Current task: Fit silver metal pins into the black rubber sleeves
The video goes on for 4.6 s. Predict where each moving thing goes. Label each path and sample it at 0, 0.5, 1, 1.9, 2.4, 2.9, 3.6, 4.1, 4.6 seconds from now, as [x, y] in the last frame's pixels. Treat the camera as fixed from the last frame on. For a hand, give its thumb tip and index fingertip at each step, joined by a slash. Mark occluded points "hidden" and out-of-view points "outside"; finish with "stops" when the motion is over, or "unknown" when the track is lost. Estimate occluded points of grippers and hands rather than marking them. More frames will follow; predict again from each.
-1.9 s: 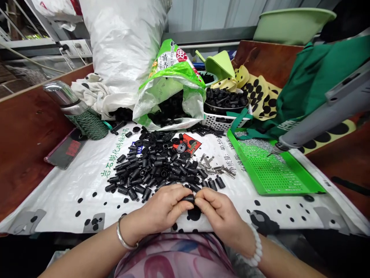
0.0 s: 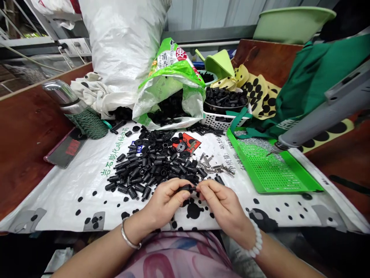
left hand: [189, 192]/[194, 189] [189, 194]/[194, 188] [186, 186]/[191, 190] [189, 195]/[194, 189] [185, 181]/[191, 184] [189, 195]/[191, 179] [180, 187]/[176, 200] [181, 185]/[176, 200] [181, 183]/[177, 200]
right hand: [201, 187]/[199, 196] [198, 195]/[192, 194] [197, 198]/[191, 194] [195, 193]/[195, 199] [200, 195]/[196, 195] [194, 199]/[191, 188] [194, 200]/[185, 191] stops

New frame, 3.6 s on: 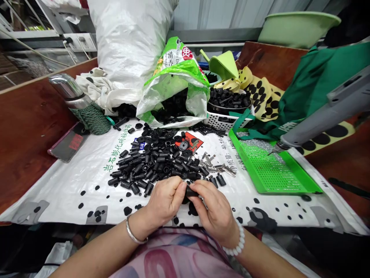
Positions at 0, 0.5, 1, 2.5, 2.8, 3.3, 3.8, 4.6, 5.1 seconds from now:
black rubber sleeve: [192, 192] [194, 189] [192, 189] [199, 156] [183, 146] [183, 132] [209, 143] [222, 185] [222, 184]
left hand: [184, 184]/[180, 196] [184, 182]/[179, 197] [185, 180]/[180, 196] [159, 191]/[163, 195] [141, 192]/[146, 196] [130, 176]/[136, 182] [145, 139]/[145, 145] [215, 135]/[215, 135] [221, 140]/[220, 137]
right hand: [197, 197]/[189, 188] [194, 193]/[190, 185] [196, 195]/[190, 187] [196, 158]/[195, 153] [182, 147]/[181, 146] [179, 131]/[181, 128] [208, 142]/[207, 139] [225, 187]/[225, 181] [224, 185]/[221, 181]

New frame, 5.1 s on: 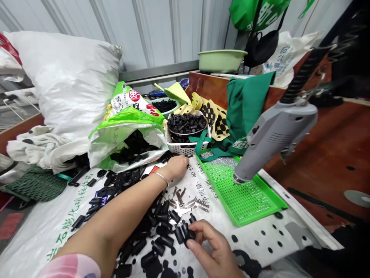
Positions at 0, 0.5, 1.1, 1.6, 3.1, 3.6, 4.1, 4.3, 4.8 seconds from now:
black rubber sleeve: [190, 236] [194, 233] [173, 230] [156, 234] [141, 248] stops
small dark pin: [188, 164] [164, 177] [159, 217] [148, 229] hidden hidden hidden hidden hidden
left hand: [188, 168]/[188, 165] [163, 177]/[168, 175] [159, 224]/[162, 212] [147, 226]/[152, 223] [132, 231]/[127, 257] [131, 229]/[128, 254] [129, 241]/[128, 262] [128, 243]/[130, 260] [130, 232]/[126, 257]
right hand: [192, 239]/[189, 231] [194, 235]/[193, 225] [176, 232]/[175, 221] [166, 241]/[158, 227] [147, 254]/[133, 247] [144, 252]/[132, 245] [140, 253]/[140, 242] [140, 249]/[138, 249] [142, 253]/[139, 239]

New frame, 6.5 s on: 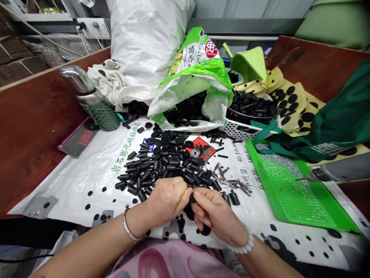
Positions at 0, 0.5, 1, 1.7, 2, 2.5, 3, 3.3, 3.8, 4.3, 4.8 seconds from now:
black rubber sleeve: [193, 197] [191, 171] [223, 152] [209, 166] [185, 169] [170, 187] [172, 200] [171, 202] [168, 205] [164, 188] [165, 181]
small black insert: hidden hidden hidden [137, 126] [145, 147] [163, 179] hidden hidden hidden hidden hidden
left hand: [190, 189]/[184, 199] [180, 174]/[178, 177] [155, 164]/[155, 167] [143, 123]/[143, 122] [144, 141]/[149, 143] [162, 172]/[168, 175] [165, 191]/[166, 190] [168, 201]/[166, 196] [168, 210]/[167, 201] [158, 182]/[162, 179] [160, 177]/[163, 177]
right hand: [193, 191]/[196, 207] [193, 173]/[190, 172] [223, 153]/[222, 154] [214, 167]/[210, 164] [193, 173]/[188, 167] [183, 197]/[172, 188] [181, 202]/[175, 197] [183, 205]/[178, 204] unknown

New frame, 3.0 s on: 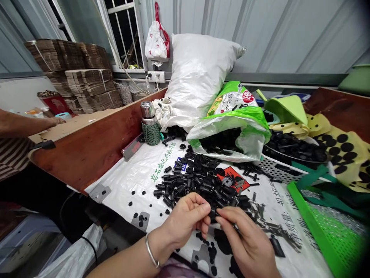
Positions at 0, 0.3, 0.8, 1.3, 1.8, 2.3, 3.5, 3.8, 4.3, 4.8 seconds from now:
black rubber sleeve: [213, 215] [212, 217] [211, 217] [205, 203] [207, 196] [191, 178] [254, 207] [265, 209] [276, 211] [286, 210]
small black insert: hidden hidden hidden hidden hidden hidden hidden hidden [250, 172] [250, 183]
left hand: [210, 203]/[206, 206] [215, 212]/[207, 210] [212, 221]/[210, 215] [203, 194]/[202, 195] [203, 191]/[203, 192] [189, 176]/[187, 174] [221, 167]/[218, 164] [248, 171]/[245, 170] [249, 166]/[248, 169] [256, 187]/[253, 180]
right hand: [222, 220]/[217, 214] [223, 224]/[218, 222] unknown

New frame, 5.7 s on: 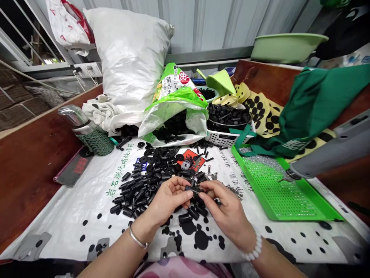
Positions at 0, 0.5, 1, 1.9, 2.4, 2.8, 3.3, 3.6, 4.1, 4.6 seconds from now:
black rubber sleeve: [197, 190] [195, 197] [196, 204] [190, 208] [186, 205] [189, 203] [188, 201] [187, 202] [184, 201] [184, 202]
left hand: [196, 192]/[190, 186] [193, 192]/[189, 194] [198, 208]/[191, 201] [191, 208]/[185, 209] [187, 205]/[184, 204] [182, 195]/[189, 206] [182, 207]/[190, 200] [179, 199]/[177, 199] [176, 197]/[175, 199] [174, 200]/[173, 203]
right hand: [204, 193]/[198, 188] [203, 201]/[200, 200] [205, 204]/[206, 213] [201, 212]/[199, 219] [192, 204]/[196, 217] [189, 209]/[186, 196] [191, 205]/[184, 196] [192, 206]/[184, 194] [189, 206]/[181, 195] [186, 204]/[180, 200]

